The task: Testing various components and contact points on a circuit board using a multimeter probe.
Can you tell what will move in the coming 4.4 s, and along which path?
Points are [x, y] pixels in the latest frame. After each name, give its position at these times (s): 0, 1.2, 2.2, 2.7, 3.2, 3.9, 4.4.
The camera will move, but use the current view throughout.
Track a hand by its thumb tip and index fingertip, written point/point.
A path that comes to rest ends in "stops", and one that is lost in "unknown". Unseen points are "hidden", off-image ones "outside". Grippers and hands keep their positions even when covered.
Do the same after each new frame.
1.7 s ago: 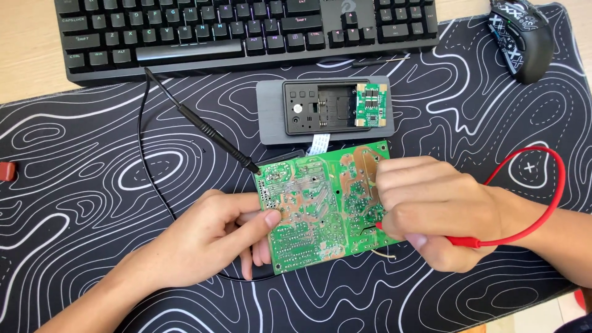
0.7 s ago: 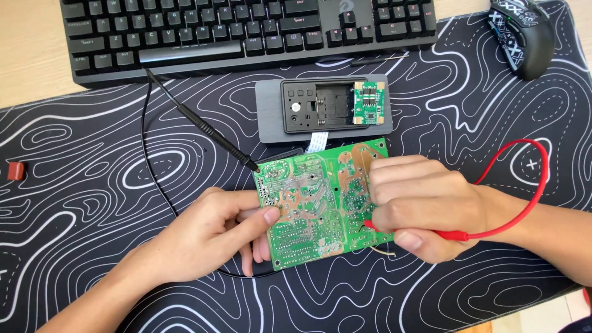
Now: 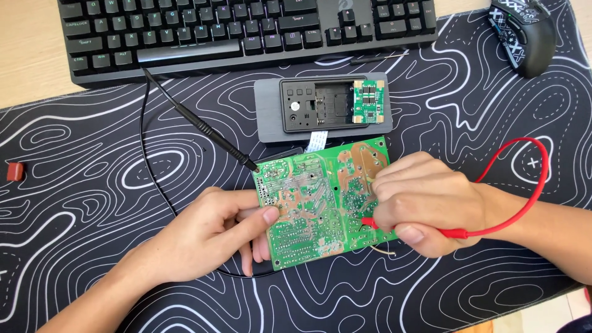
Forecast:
red multimeter probe: [426, 230] [420, 202] [405, 209] [387, 212] [384, 214] [380, 211] [375, 223]
left hand: [277, 215]/[265, 251] [277, 214]/[266, 250] [276, 214]/[266, 250] [276, 213]/[265, 250] [277, 214]/[266, 248] [272, 213]/[271, 241] [272, 213]/[273, 240]
right hand: [404, 229]/[388, 232] [397, 194]/[379, 198] [384, 211]/[367, 209] [368, 216]/[351, 210] [367, 219]/[350, 212] [359, 207]/[345, 214] [355, 221]/[340, 224]

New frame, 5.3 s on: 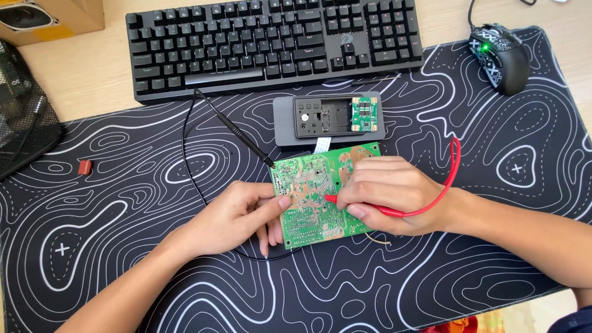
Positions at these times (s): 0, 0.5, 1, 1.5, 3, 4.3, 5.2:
red multimeter probe: [368, 207] [370, 209] [371, 217] [370, 221] [357, 237] [351, 196] [349, 182]
left hand: [286, 201]/[286, 225] [285, 202]/[286, 225] [285, 202]/[286, 225] [284, 201]/[286, 226] [288, 203]/[275, 231] stops
right hand: [349, 204]/[337, 209] [350, 205]/[337, 214] [350, 211]/[336, 218] [351, 216]/[336, 222] [342, 250]/[328, 235] [345, 201]/[336, 191] [342, 184]/[331, 173]

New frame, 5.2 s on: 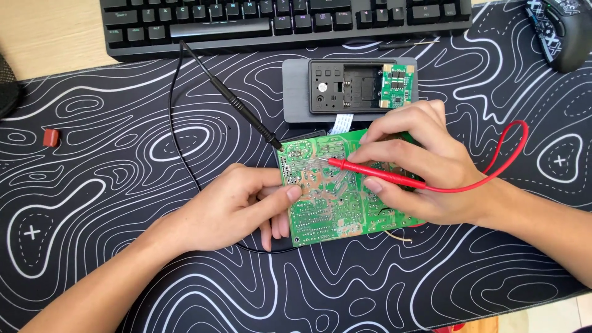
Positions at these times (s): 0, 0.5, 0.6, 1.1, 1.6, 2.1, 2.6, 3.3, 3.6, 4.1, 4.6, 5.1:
red multimeter probe: [376, 173] [368, 183] [367, 187] [365, 199] [364, 199] [365, 190] [365, 189] [365, 191] [365, 190] [366, 187] [366, 188] [373, 189]
right hand: [368, 175]/[353, 161] [363, 189]/[344, 173] [362, 194]/[342, 176] [362, 205]/[338, 192] [361, 204]/[337, 190] [361, 199]/[335, 177] [362, 198]/[337, 175] [361, 201]/[337, 178] [362, 199]/[338, 177] [363, 195]/[337, 174] [365, 194]/[338, 174] [369, 195]/[346, 173]

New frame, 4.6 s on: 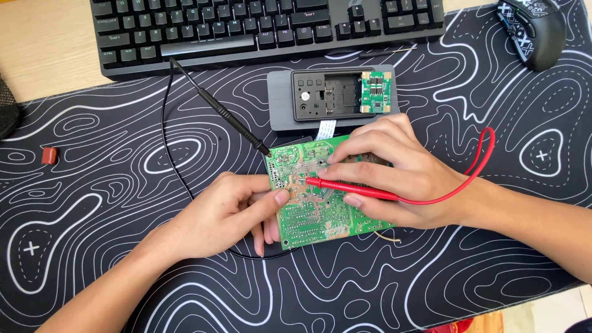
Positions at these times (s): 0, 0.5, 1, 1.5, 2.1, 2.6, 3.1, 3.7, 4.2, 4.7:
red multimeter probe: [350, 189] [356, 189] [361, 187] [380, 196] [401, 206] [406, 209] [407, 209] [431, 204] [395, 209] [403, 187]
right hand: [348, 195]/[323, 177] [352, 195]/[330, 175] [353, 187]/[324, 175] [353, 191]/[342, 183] [355, 188]/[365, 191] [352, 189]/[367, 193] [350, 191]/[364, 190] [358, 207]/[378, 207] [358, 213]/[348, 201] [373, 183]/[365, 177]

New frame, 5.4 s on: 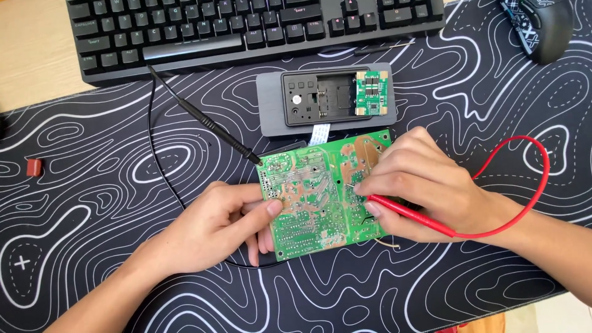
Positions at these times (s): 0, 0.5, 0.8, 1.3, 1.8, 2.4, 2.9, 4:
red multimeter probe: [407, 213] [408, 215] [408, 217] [415, 221] [417, 230] [424, 235] [443, 208] [435, 208]
right hand: [368, 201]/[359, 194] [369, 205]/[360, 196] [368, 206]/[359, 198] [370, 210]/[362, 204] [369, 214]/[363, 209] [374, 230]/[368, 229] [389, 204]/[385, 210] [380, 197]/[375, 197]

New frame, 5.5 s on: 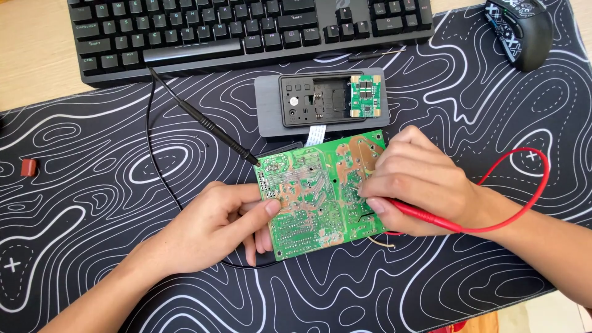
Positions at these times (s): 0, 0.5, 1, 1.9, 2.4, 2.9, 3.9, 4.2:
red multimeter probe: [417, 213] [414, 212] [394, 208] [358, 215] [355, 205] [359, 204] [367, 206] [365, 210]
right hand: [370, 198]/[363, 195] [367, 200]/[363, 194] [365, 212]/[357, 201] [357, 224]/[329, 203] [356, 213]/[327, 193] [359, 211]/[329, 186] [364, 210]/[333, 189] [364, 217]/[330, 195]

